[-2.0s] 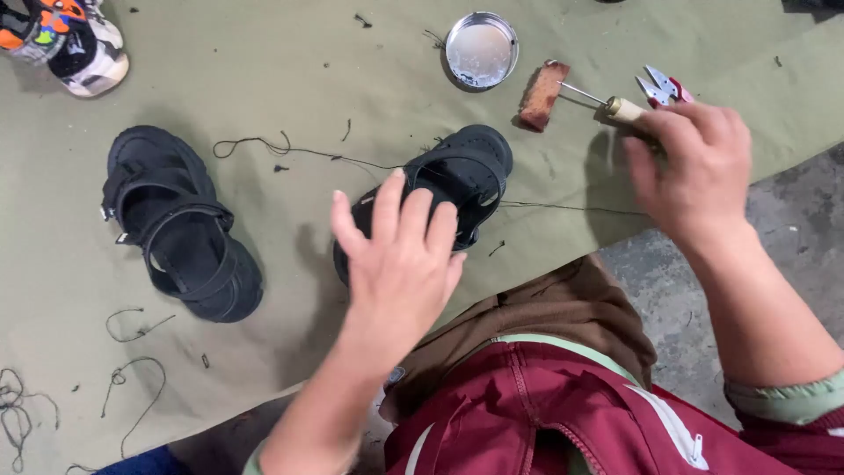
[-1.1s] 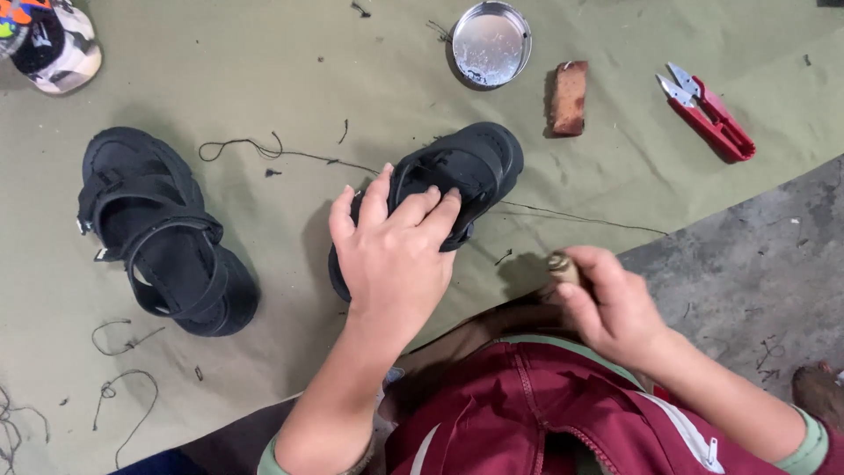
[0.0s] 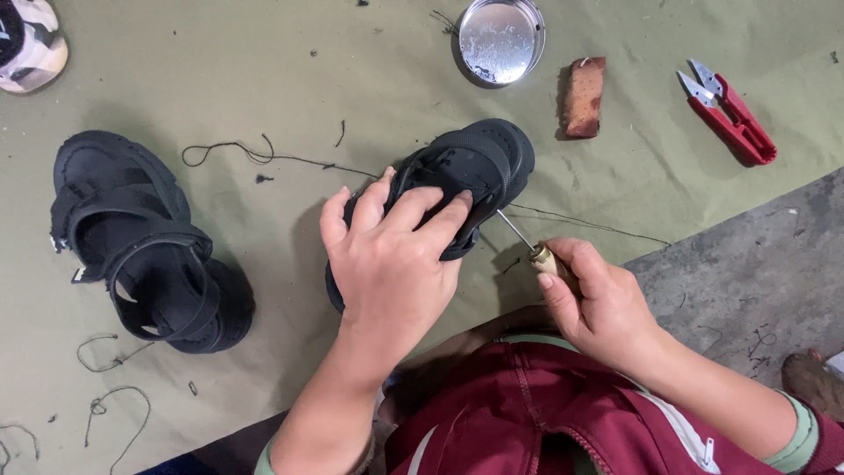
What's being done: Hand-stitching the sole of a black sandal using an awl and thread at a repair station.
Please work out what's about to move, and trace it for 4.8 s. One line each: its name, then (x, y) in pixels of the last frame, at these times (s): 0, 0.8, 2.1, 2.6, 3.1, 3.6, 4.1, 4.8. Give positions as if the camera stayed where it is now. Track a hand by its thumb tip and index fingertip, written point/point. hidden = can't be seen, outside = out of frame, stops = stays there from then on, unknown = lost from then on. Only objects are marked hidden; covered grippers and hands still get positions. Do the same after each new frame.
black sandal: (446, 195) (442, 183) (440, 175) (436, 177) (418, 175) (459, 188) (461, 179) (454, 181)
wooden-handled awl: (543, 260) (540, 249) (527, 234) (525, 224) (537, 220) (534, 212) stops
black stitching thread: (287, 158) (287, 158) (287, 158) (287, 158) (287, 158) (287, 158) (279, 159) (270, 161)
left hand: (448, 222)/(465, 201) (443, 232)/(460, 188) (436, 221)/(449, 187) (439, 219)/(449, 181) (419, 203)/(442, 181) (486, 251)/(456, 218) (430, 182)/(439, 188) (426, 175)/(431, 187)
right hand: (546, 280)/(549, 246) (543, 266)/(541, 247) (529, 250)/(529, 235) (525, 243)/(533, 217) (529, 234)/(542, 207) (541, 226)/(534, 198) (539, 232)/(539, 196) (534, 227)/(541, 194)

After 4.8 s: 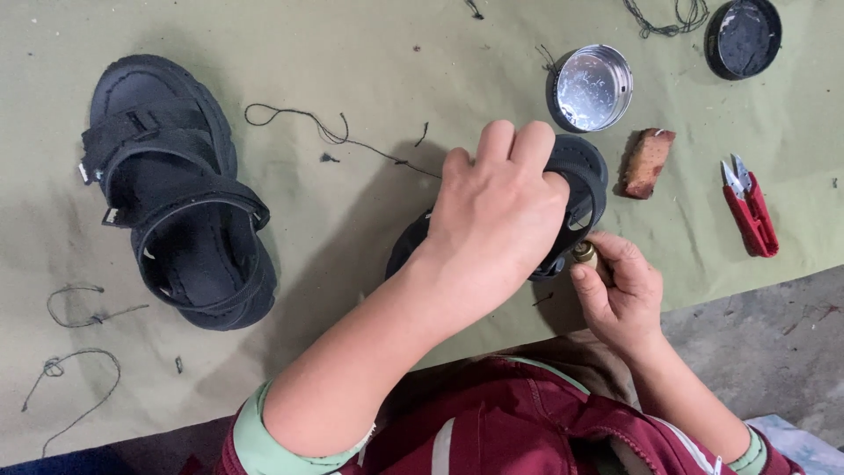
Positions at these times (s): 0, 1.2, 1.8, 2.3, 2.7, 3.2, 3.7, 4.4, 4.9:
black sandal: (547, 211) (566, 213) (528, 219) (535, 224) (525, 232) (523, 230) (524, 227) (534, 225) (532, 223)
wooden-handled awl: (585, 253) (576, 255) (574, 259) (578, 274) (579, 278) (577, 290) (575, 298) (622, 348) (701, 420)
black stitching thread: (350, 141) (368, 142) (392, 146) (392, 146) (380, 146) (382, 146) (396, 158) (591, 307) (556, 282)
left hand: (517, 198)/(523, 211) (514, 219)/(529, 223) (540, 238)/(539, 238) (543, 240)/(547, 234) (532, 240)/(543, 239) (534, 238)/(544, 237) (537, 234)/(546, 237) (529, 236)/(548, 240) (520, 245)/(543, 236)
right hand: (580, 268)/(589, 239) (571, 268)/(590, 243) (571, 275)/(587, 244) (597, 292)/(575, 273) (580, 300)/(593, 264) (575, 308)/(583, 270) (576, 313)/(582, 279) (629, 371)/(625, 331) (700, 434)/(697, 411)

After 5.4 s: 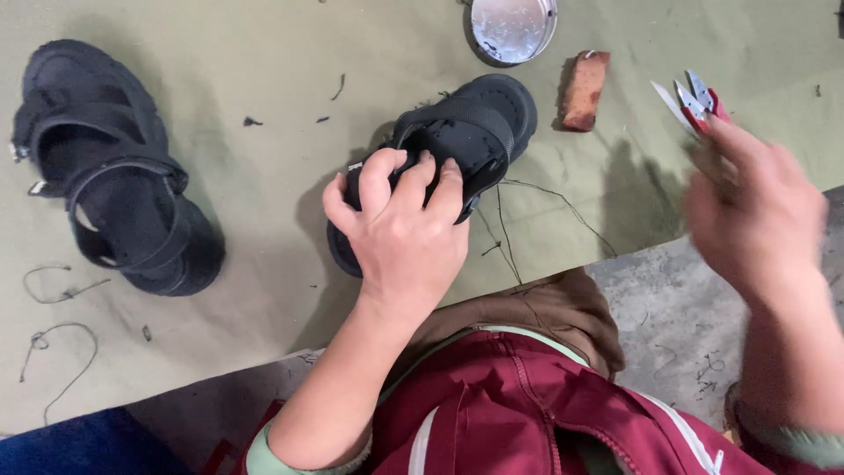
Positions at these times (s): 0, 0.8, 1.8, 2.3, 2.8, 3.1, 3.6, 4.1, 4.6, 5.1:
black sandal: (442, 161) (437, 151) (455, 183) (413, 300) (440, 261) (434, 241) (423, 207) (433, 214) (444, 217) (449, 217)
wooden-handled awl: (702, 142) (644, 71) (644, 71) (644, 71) (644, 71) (644, 71) (679, 53) (591, 276) (489, 291) (490, 289)
black stitching thread: (509, 244) (514, 216) hidden hidden (365, 118) stops
left hand: (432, 186)/(453, 170) (440, 176)/(451, 171) (484, 350)/(434, 305) (264, 336)/(408, 284) (380, 283)/(338, 250) (375, 268)/(335, 248) (352, 261)/(324, 228) (371, 267)/(333, 227) (383, 276)/(342, 236) (388, 280)/(347, 237)
right hand: (711, 177)/(713, 125) (536, 233)/(516, 229) (461, 302)/(510, 196) (483, 352)/(455, 262) unknown

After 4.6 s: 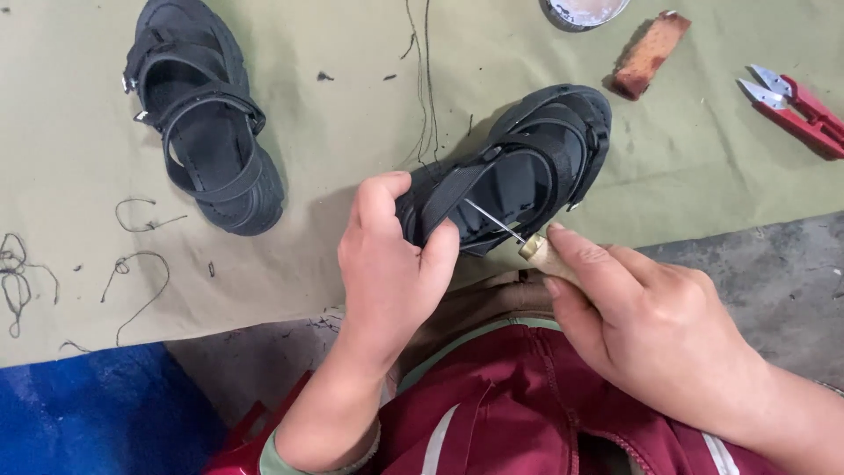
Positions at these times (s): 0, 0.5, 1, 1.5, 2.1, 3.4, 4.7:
black sandal: (504, 174) (509, 175) (511, 176) (512, 174) (515, 175) (560, 186) (565, 209)
wooden-handled awl: (542, 253) (543, 252) (544, 252) (545, 253) (547, 256) (561, 292) (578, 292)
left hand: (438, 228)/(402, 187) (443, 232)/(407, 187) (442, 234)/(409, 188) (442, 232)/(409, 186) (443, 234)/(409, 184) (481, 264)/(448, 232) (468, 268)/(466, 271)
right hand: (561, 282)/(560, 233) (560, 284)/(559, 232) (561, 285)/(560, 232) (560, 286)/(561, 232) (561, 287)/(565, 235) (557, 295)/(557, 283) (573, 307)/(595, 292)

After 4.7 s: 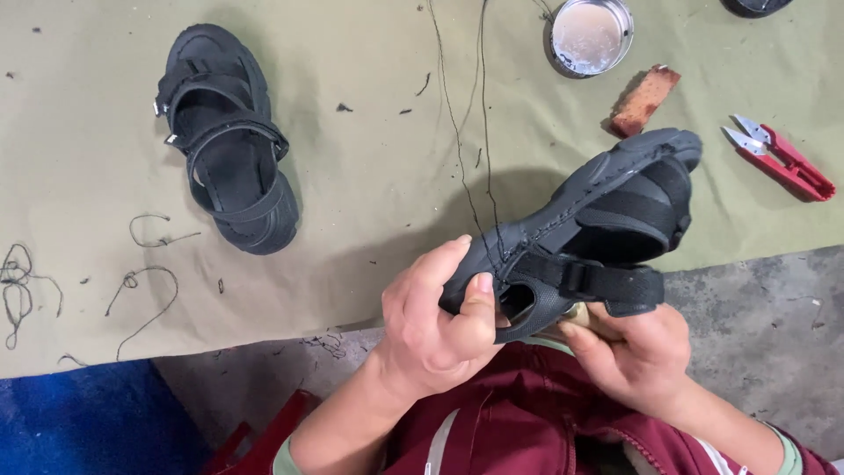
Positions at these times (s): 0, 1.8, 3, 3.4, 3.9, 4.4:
black sandal: (570, 237) (609, 262) (611, 231) (610, 231) (606, 226) (639, 235)
wooden-handled awl: (575, 314) (605, 353) (592, 316) (587, 321) (599, 307) (609, 319)
left hand: (480, 288)/(479, 291) (492, 312)/(489, 323) (516, 291)/(502, 282) (515, 291)/(505, 285) (511, 286)/(504, 283) (530, 283)/(523, 296)
right hand: (571, 328)/(592, 314) (580, 347)/(596, 324) (587, 324)/(597, 304) (594, 315)/(592, 341) (581, 318)/(581, 329) (592, 309)/(598, 317)

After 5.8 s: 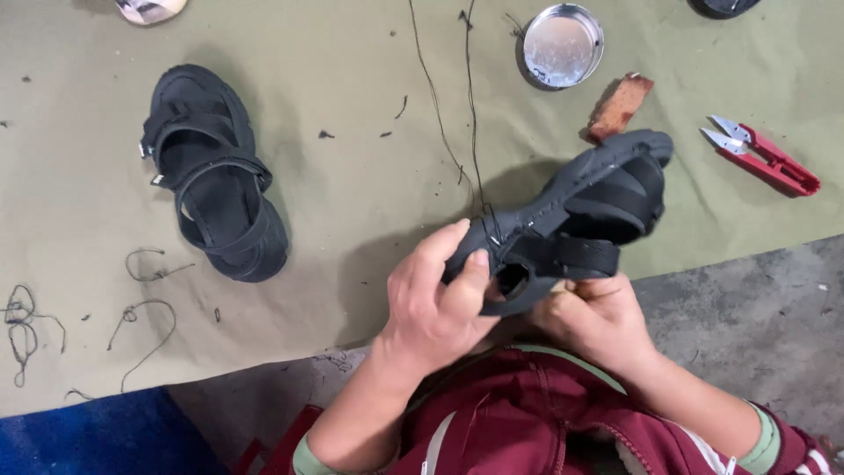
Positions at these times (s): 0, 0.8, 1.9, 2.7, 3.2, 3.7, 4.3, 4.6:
black stitching thread: (473, 125) (475, 199) (477, 201) (478, 127) (493, 122) (499, 125) (530, 156) (546, 171)
left hand: (499, 274)/(479, 258) (449, 242)/(465, 239) (426, 233)/(434, 247) (475, 241)/(469, 236) (482, 211)/(480, 225) (501, 195)/(491, 221) (595, 85)/(626, 99) (478, 204)/(479, 213)
right hand: (545, 298)/(556, 302) (539, 289)/(553, 295) (525, 295)/(537, 287) (527, 296)/(545, 290) (526, 298)/(546, 289) (527, 299)/(547, 292) (531, 300)/(552, 296) (527, 296)/(544, 288)

